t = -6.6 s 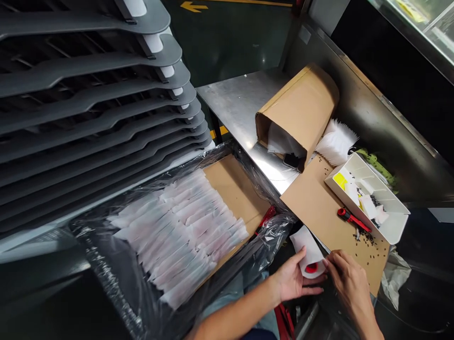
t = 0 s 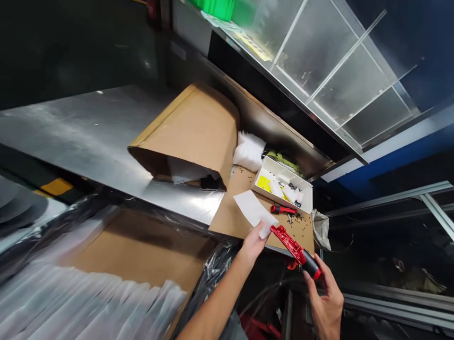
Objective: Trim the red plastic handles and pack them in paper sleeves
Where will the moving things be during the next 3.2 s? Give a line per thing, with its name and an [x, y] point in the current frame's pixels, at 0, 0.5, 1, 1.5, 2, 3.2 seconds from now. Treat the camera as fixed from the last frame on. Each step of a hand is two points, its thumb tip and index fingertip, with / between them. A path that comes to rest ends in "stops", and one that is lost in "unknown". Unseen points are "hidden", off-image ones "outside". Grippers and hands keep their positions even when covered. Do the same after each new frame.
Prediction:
red and black plastic handle: [295, 250] [315, 265] [328, 283] [341, 299] [340, 293] [329, 298]
white paper sleeve: [255, 212] [286, 230] [314, 250] [330, 277] [339, 286] [323, 281]
left hand: [264, 222]/[264, 215] [289, 226]/[294, 226] [315, 257]/[327, 262] [331, 277]/[344, 284] [327, 275]/[349, 294] [326, 285]/[329, 280]
right hand: [308, 273]/[314, 258] [322, 290]/[328, 279] [333, 299]/[343, 292] [340, 302]/[344, 291] [362, 302]/[354, 296] outside

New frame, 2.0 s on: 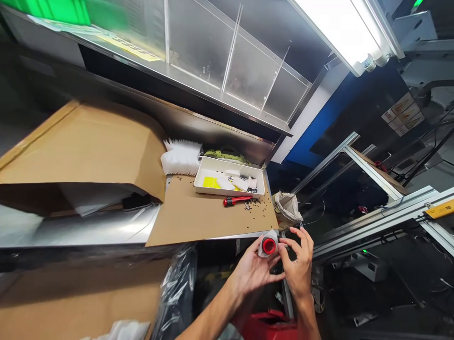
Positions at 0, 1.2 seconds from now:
red and black plastic handle: [269, 246] [269, 255]
right hand: [283, 243]/[279, 243] [422, 292]/[428, 293]

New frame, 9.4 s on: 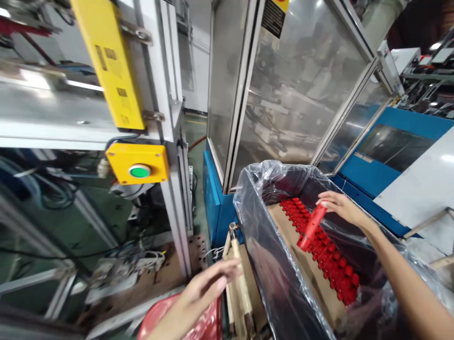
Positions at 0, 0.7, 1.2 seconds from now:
red plastic handle: [312, 226] [238, 309] [228, 331]
left hand: [235, 269]/[245, 259] [226, 291]/[251, 321] [227, 300]/outside
right hand: [317, 202]/[316, 200] [266, 277]/[251, 266] [262, 286]/[252, 262]

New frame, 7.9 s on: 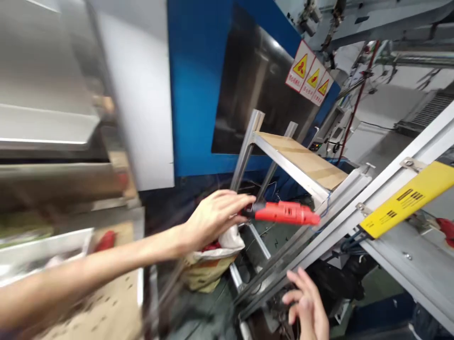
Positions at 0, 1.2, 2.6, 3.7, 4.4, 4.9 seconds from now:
right hand: [305, 302]/[298, 269] outside unknown

